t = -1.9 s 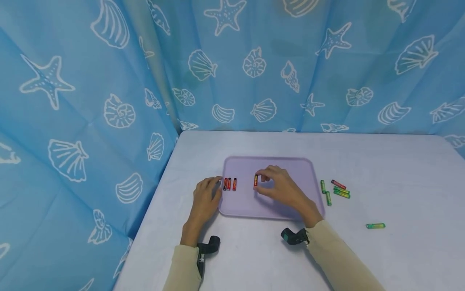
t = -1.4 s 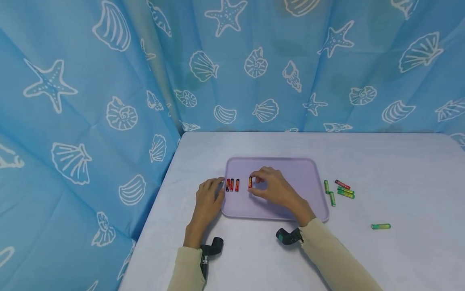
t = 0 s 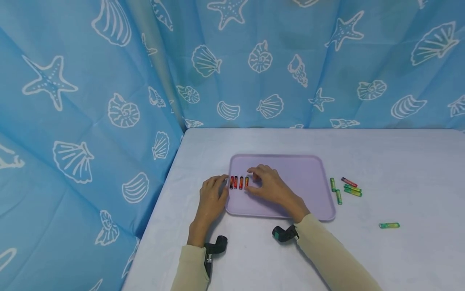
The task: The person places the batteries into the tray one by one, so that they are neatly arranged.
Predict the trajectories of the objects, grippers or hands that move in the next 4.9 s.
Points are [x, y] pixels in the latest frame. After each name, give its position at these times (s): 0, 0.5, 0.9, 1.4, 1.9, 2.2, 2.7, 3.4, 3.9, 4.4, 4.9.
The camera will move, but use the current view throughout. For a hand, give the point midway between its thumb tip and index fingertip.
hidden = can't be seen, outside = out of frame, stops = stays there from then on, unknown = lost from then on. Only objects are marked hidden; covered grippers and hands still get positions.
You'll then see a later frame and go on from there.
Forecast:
red and black battery: [349, 182] [349, 182] [349, 182] [349, 182] [348, 184] [348, 184] [348, 178] [317, 179] [299, 178] [283, 180] [270, 182]
right hand: [250, 180] [277, 181] [321, 177] [351, 177] [347, 183] [347, 184] [347, 179] [319, 179] [301, 179] [285, 180] [273, 182]

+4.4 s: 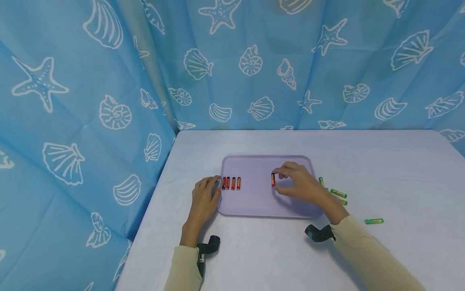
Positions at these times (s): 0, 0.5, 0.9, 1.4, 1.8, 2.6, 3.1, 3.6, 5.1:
red and black battery: [273, 179] [261, 181] [254, 182] [247, 182] stops
right hand: [276, 180] [264, 182] [257, 182] [251, 182] [248, 182] [252, 182] [293, 184] [345, 198] [372, 216]

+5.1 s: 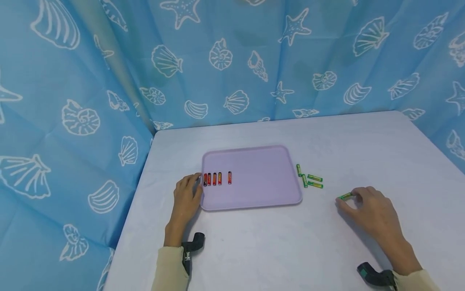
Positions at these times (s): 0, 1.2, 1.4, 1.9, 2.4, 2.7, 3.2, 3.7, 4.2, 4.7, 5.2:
green battery: [347, 196] [276, 173] [270, 174] [257, 172] [242, 174] [238, 176] [234, 176] [230, 177] stops
right hand: [344, 197] [279, 177] [273, 176] [259, 174] [245, 176] [241, 177] [237, 177] [233, 178] [231, 177] [232, 177] [246, 174]

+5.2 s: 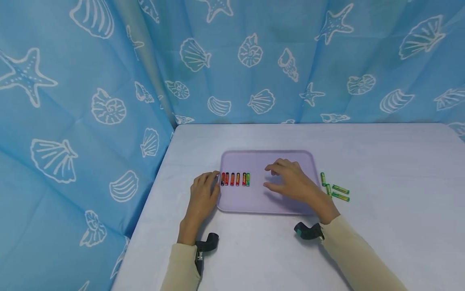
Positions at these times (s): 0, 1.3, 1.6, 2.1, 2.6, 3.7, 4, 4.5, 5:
green battery: [341, 196] [341, 196] [341, 196] [343, 197] [340, 199] [339, 201] [337, 195] [320, 188] [302, 184]
right hand: [268, 178] [340, 193] [340, 195] [341, 195] [340, 198] [339, 201] [338, 196] [322, 189] [304, 186]

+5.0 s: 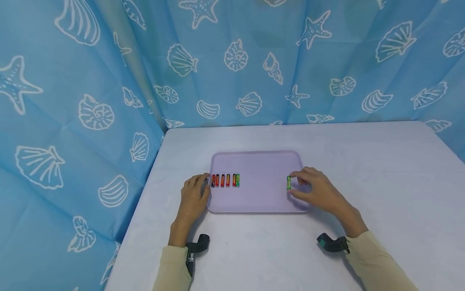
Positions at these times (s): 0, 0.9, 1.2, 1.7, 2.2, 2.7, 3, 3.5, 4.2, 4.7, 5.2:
green battery: [288, 183] [262, 177] [254, 178] [246, 178] [243, 179] stops
right hand: [291, 184] [264, 179] [256, 179] [249, 179] [246, 180] [246, 180] [247, 179] [271, 173] [318, 181] [317, 189] [317, 189]

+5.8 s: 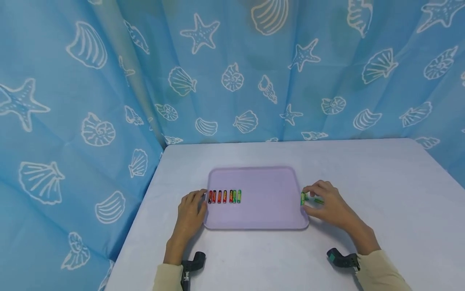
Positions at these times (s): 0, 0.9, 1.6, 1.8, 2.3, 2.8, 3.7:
green battery: [302, 199] [270, 197] [252, 196] [250, 195] [248, 195] [244, 196] [242, 196]
right hand: [303, 198] [272, 197] [255, 196] [253, 196] [250, 194] [247, 195] [251, 191]

